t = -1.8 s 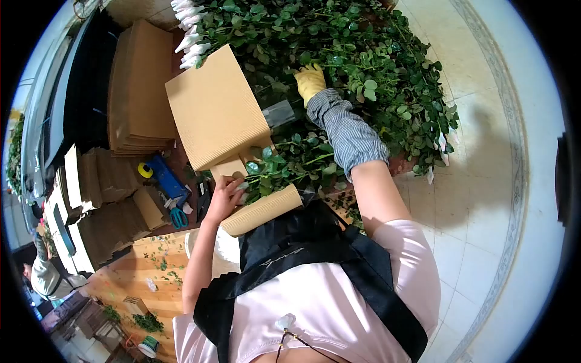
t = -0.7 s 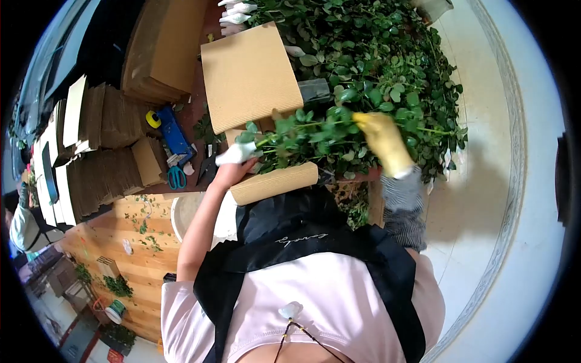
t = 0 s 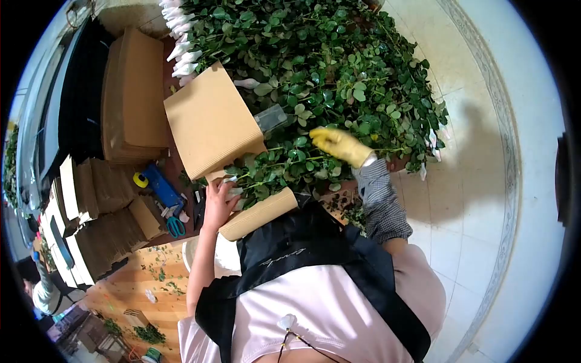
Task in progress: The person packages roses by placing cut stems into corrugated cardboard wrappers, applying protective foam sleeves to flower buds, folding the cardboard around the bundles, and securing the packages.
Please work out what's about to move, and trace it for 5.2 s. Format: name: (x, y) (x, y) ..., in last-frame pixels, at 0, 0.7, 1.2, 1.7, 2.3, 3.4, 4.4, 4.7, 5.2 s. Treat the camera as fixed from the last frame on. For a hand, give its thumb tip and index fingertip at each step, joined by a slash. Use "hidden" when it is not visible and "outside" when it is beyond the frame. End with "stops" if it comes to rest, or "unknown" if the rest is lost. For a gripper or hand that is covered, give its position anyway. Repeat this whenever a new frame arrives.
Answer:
long-stemmed pink rose: hidden (334, 76) (293, 155) (221, 175) stops
long-stemmed pink rose: hidden hidden hidden hidden (351, 41) (291, 151) (241, 163) stops
long-stemmed pink rose: hidden hidden hidden hidden hidden hidden (221, 205) (240, 201) (231, 204)
white foam bud sleeve: hidden hidden hidden hidden hidden hidden (235, 205) (233, 204) (194, 214)
white foam bud sleeve: hidden (264, 85) (226, 168) hidden hidden hidden (216, 177) stops
white foam bud sleeve: hidden hidden hidden hidden (278, 17) (223, 167) stops
left hand: (235, 197)/(230, 182) (237, 197)/(226, 177) (237, 197)/(224, 179) (236, 195)/(226, 177) (236, 196)/(225, 177) (238, 193)/(226, 180) (204, 207)/(210, 205) (234, 205)/(228, 212) (186, 217)/(188, 223)
right hand: (317, 147)/(310, 136) (363, 78)/(358, 68) (307, 152)/(300, 148) (308, 127)/(303, 114) (371, 57)/(373, 53) (299, 155)/(299, 149) (251, 186)/(237, 167) (250, 199)/(255, 194) (244, 199)/(241, 194)

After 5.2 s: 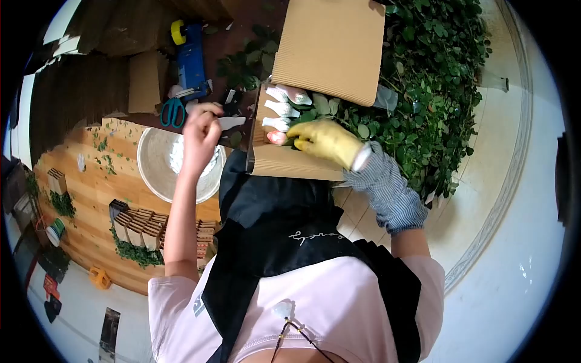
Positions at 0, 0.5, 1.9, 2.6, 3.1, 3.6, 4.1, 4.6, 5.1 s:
long-stemmed pink rose: (313, 103) (313, 103) (313, 103) (298, 96) (286, 93) stops
white foam bud sleeve: (277, 123) (241, 112) hidden hidden hidden hidden hidden hidden hidden
white foam bud sleeve: (280, 108) (280, 108) (261, 122) (261, 122) hidden hidden hidden hidden hidden
white foam bud sleeve: (276, 93) (276, 93) (261, 98) hidden hidden hidden hidden hidden hidden
white foam bud sleeve: (296, 94) (296, 94) hidden (263, 99) hidden hidden hidden hidden hidden
left hand: (216, 119)/(212, 127) (224, 110)/(228, 112) (240, 100)/(244, 104) (248, 98)/(248, 102) (228, 132)/(229, 134) (264, 128)/(261, 122) (282, 141)/(276, 131) (275, 111)/(265, 101) (280, 124)/(271, 109)
right hand: (298, 143)/(294, 134) (298, 133)/(301, 127) (304, 102)/(311, 95) (310, 105)/(314, 101) (292, 133)/(298, 124) (287, 144)/(292, 131) (294, 122)/(293, 121) (299, 107)/(306, 104) (294, 115)/(294, 111)

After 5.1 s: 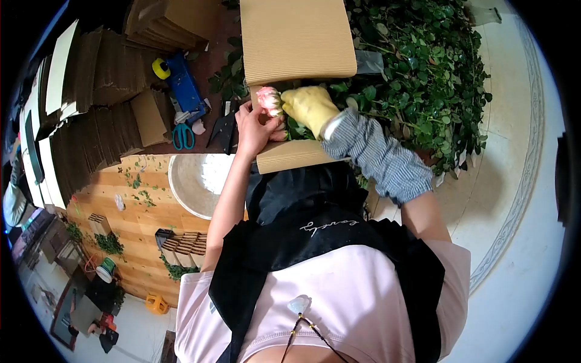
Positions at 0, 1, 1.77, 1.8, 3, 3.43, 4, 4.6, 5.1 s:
large corrugated cardboard wrapper: (297, 45) (297, 45) (297, 45) (297, 45) (297, 45) (297, 45) (297, 45) (317, 149) (308, 143)
left hand: (279, 119)/(267, 108) (256, 106)/(253, 100) (274, 107)/(262, 98) (274, 107)/(262, 98) (257, 127)/(259, 125) (267, 131)/(268, 131) (305, 129)/(293, 127) (288, 147)/(285, 128) (162, 121)/(141, 126)
right hand: (286, 106)/(287, 104) (282, 103)/(286, 102) (286, 101)/(288, 96) (288, 103)/(290, 98) (294, 135)/(293, 120) (290, 129)/(288, 119) (344, 37)/(361, 14) (290, 107)/(281, 89) (298, 119)/(283, 91)

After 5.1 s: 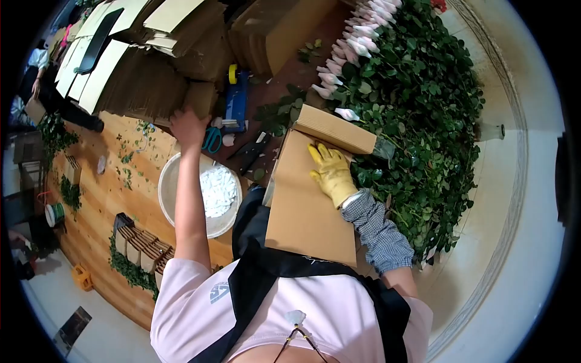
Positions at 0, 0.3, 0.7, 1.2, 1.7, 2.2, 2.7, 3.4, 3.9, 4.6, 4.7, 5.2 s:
large corrugated cardboard wrapper: (311, 195) (312, 193) (311, 202) (319, 202) (329, 164) (340, 162) (348, 162) stops
small cardboard insert: (198, 100) (249, 154) (300, 163) (301, 158) (294, 157) (303, 150) (305, 146) stops
long-stemmed pink rose: hidden hidden hidden (408, 154) (408, 154) (408, 154) (415, 140) (360, 194) (356, 190) (337, 195) hidden hidden
long-stemmed pink rose: hidden hidden hidden hidden hidden hidden hidden hidden (423, 165) (352, 193) (355, 189) (355, 189)
long-stemmed pink rose: hidden hidden hidden hidden hidden hidden hidden hidden hidden (415, 165) (415, 165) (427, 164)
white foam bud sleeve: (347, 114) (347, 114) (347, 114) (347, 114) (347, 114) (347, 114) (355, 101) (275, 168) (280, 167) hidden hidden hidden
white foam bud sleeve: hidden hidden hidden hidden hidden hidden (361, 134) (361, 134) (386, 121) hidden hidden hidden
left hand: (207, 115)/(187, 107) (234, 172)/(222, 131) (285, 151)/(283, 160) (290, 163)/(280, 168) (309, 222)/(310, 208) (307, 173)/(302, 167) (311, 176)/(312, 163) (301, 182)/(310, 169) (306, 180)/(308, 165) (302, 177)/(311, 164) (304, 171)/(316, 162) (297, 176)/(305, 164)
right hand: (314, 172)/(314, 145) (313, 172)/(313, 146) (321, 171)/(318, 150) (328, 160)/(331, 147) (302, 181)/(311, 147) (321, 172)/(319, 152) (425, 147)/(424, 141) (403, 173)/(407, 160) (438, 178)/(440, 167) (355, 208)/(356, 191) (381, 205)/(376, 186) (430, 166)/(433, 160)

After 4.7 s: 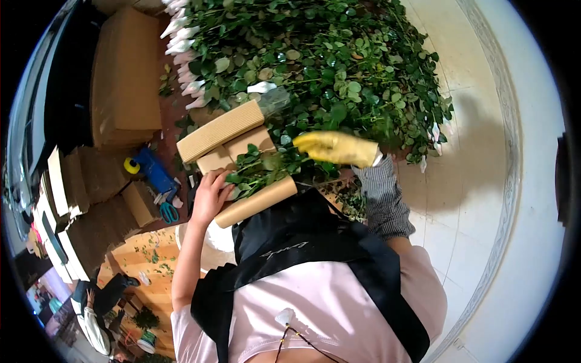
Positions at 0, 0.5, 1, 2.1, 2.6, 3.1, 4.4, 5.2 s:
long-stemmed pink rose: (322, 82) (338, 67) (326, 60) hidden hidden hidden hidden hidden
long-stemmed pink rose: hidden hidden hidden (344, 95) (276, 144) (288, 155) stops
long-stemmed pink rose: hidden hidden hidden hidden hidden hidden (322, 70) (291, 129)
white foam bud sleeve: hidden hidden hidden (274, 75) (201, 182) hidden hidden hidden
white foam bud sleeve: hidden hidden hidden hidden hidden hidden (241, 67) (228, 166)
left hand: (229, 185)/(228, 171) (229, 191)/(227, 177) (233, 194)/(225, 177) (227, 186)/(224, 171) (231, 192)/(229, 177) (228, 188)/(223, 170) (231, 184)/(219, 163) (231, 183)/(219, 167)
right hand: (312, 157)/(295, 142) (343, 65)/(339, 58) (333, 72)/(335, 51) (330, 101)/(332, 77) (290, 138)/(280, 136) (294, 149)/(290, 134) (330, 72)/(335, 71) (296, 127)/(296, 129)

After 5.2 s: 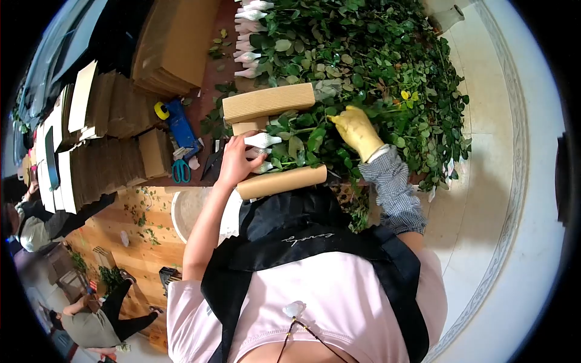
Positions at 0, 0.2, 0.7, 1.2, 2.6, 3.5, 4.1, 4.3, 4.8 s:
long-stemmed pink rose: (324, 142) (324, 142) (324, 142) (324, 142) (324, 142) (324, 142) (257, 137) stops
long-stemmed pink rose: (331, 123) (333, 117) (319, 135) (259, 123) stops
white foam bud sleeve: hidden hidden hidden hidden hidden (251, 151) (214, 149) hidden hidden
white foam bud sleeve: (261, 140) (254, 122) hidden hidden (252, 123) stops
left hand: (263, 155)/(255, 137) (262, 156)/(254, 133) (263, 154)/(256, 136) (262, 155)/(256, 132) (260, 155)/(261, 136) (221, 155)/(216, 157) (225, 146)/(220, 150) (248, 138)/(239, 144) (242, 135)/(238, 129)
right hand: (337, 123)/(336, 125) (341, 118)/(336, 111) (318, 138)/(318, 132) (357, 100)/(357, 91) (331, 130)/(336, 110) (267, 160)/(271, 150) (272, 140)/(275, 134) (277, 137)/(277, 138) (277, 130)/(280, 129)

